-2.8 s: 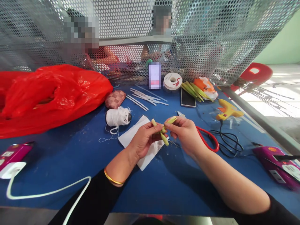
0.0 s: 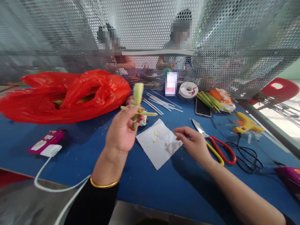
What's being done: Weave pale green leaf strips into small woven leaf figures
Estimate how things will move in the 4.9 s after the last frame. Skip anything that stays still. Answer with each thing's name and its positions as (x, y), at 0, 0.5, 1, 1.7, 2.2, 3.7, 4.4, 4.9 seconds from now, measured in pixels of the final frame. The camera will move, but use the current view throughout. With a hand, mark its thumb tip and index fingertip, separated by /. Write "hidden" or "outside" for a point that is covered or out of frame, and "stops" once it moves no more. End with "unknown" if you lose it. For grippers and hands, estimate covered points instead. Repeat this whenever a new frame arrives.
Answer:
pale green woven leaf figure: (137, 109) (111, 118) (116, 121) (136, 124) (124, 117) (117, 119) stops
spool of white thread: (143, 120) (143, 120) (143, 120) (141, 125) (136, 126) (138, 133) (135, 126) (137, 127)
left hand: (139, 108)/(137, 110) (110, 117)/(109, 117) (116, 119)/(114, 119) (136, 123)/(134, 123) (122, 114)/(121, 114) (116, 116)/(114, 116) (119, 116)/(119, 116) (119, 115)/(118, 116)
right hand: (176, 133)/(174, 133) (140, 140)/(140, 141) (138, 138)/(138, 140) (148, 128)/(152, 132) (142, 116)/(146, 119) (131, 126)/(128, 126) (126, 110)/(129, 114) (129, 163)/(121, 162)

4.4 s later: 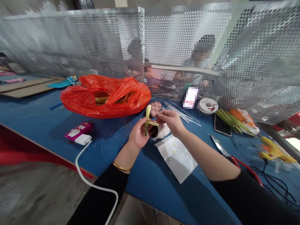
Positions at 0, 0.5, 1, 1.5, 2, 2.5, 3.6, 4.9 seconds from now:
pale green woven leaf figure: (148, 121) (145, 121) (149, 122) (152, 124) (152, 124) (154, 126) (153, 124) (150, 124)
spool of white thread: (158, 130) (159, 131) (158, 132) (158, 133) (158, 136) (159, 136) (163, 128) (159, 133)
left hand: (147, 118)/(147, 118) (146, 118)/(146, 118) (151, 121)/(149, 120) (155, 122)/(152, 123) (155, 123)/(152, 124) (157, 125)/(155, 125) (154, 122)/(152, 122) (149, 122)/(150, 121)
right hand: (156, 114)/(157, 118) (156, 163)/(149, 160) (166, 123)/(166, 124) (161, 124)/(165, 124) (171, 138)/(173, 143) (177, 141)/(177, 143) (169, 121)/(169, 129) (165, 131)/(162, 134)

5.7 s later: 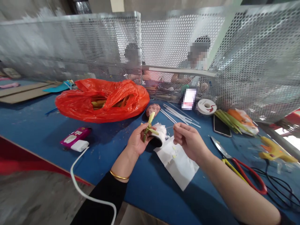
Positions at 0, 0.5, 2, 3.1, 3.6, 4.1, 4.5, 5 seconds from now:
pale green woven leaf figure: (149, 127) (150, 126) (164, 132) (184, 132) (181, 130) (180, 136) (184, 144) (184, 144)
spool of white thread: (157, 135) (161, 134) (181, 134) (194, 139) (197, 134) (194, 138) (196, 155) (194, 160)
left hand: (149, 124)/(149, 126) (150, 123)/(149, 124) (165, 128)/(164, 129) (186, 134)/(183, 132) (183, 131)/(180, 130) (182, 135)/(178, 133) (185, 144)/(182, 143) (186, 145)/(183, 144)
right hand: (175, 125)/(177, 131) (182, 104)/(175, 104) (167, 180)/(157, 162) (195, 138)/(193, 130) (200, 137)/(202, 129) (193, 145)/(198, 134) (198, 143)/(198, 146) (195, 147)/(194, 152)

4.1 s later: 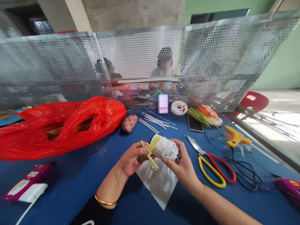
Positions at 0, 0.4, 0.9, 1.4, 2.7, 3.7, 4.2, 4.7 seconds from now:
pale green woven leaf figure: (150, 152) (155, 159) stops
spool of white thread: (165, 149) (168, 168) (168, 173) (167, 173) (167, 173) (164, 174) (162, 174) (162, 171)
left hand: (150, 150)/(148, 148) (155, 159)/(154, 157) (157, 159)/(156, 158) (157, 158)/(156, 157) (157, 157)/(156, 157) (160, 160)/(158, 159) stops
right hand: (164, 157)/(170, 142) (168, 154)/(169, 157) (167, 159)/(168, 164) (167, 158)/(169, 165) (166, 162)/(166, 163) (166, 178)/(168, 179) (166, 173)/(165, 178) (165, 177)/(166, 182)

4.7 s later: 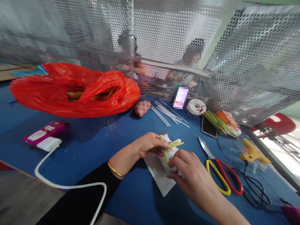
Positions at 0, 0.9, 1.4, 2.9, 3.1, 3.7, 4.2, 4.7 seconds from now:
pale green woven leaf figure: (167, 148) (160, 133) (169, 137) (157, 123) (152, 122) (141, 116) (138, 116) (161, 145)
spool of white thread: (171, 159) (172, 143) (179, 144) (171, 130) (167, 127) (155, 122) (152, 119) (162, 119)
left hand: (174, 148)/(169, 147) (164, 132)/(162, 132) (170, 139)/(169, 137) (161, 124)/(156, 123) (155, 121)/(152, 119) (141, 116)/(143, 113) (139, 114)/(138, 113) (163, 139)/(163, 138)
right hand: (173, 166)/(173, 170) (190, 146)/(191, 151) (182, 147)/(184, 147) (193, 144)/(190, 141) (190, 146)/(191, 154) (232, 130)/(229, 135) (214, 132)/(205, 130) (187, 156)/(178, 155)

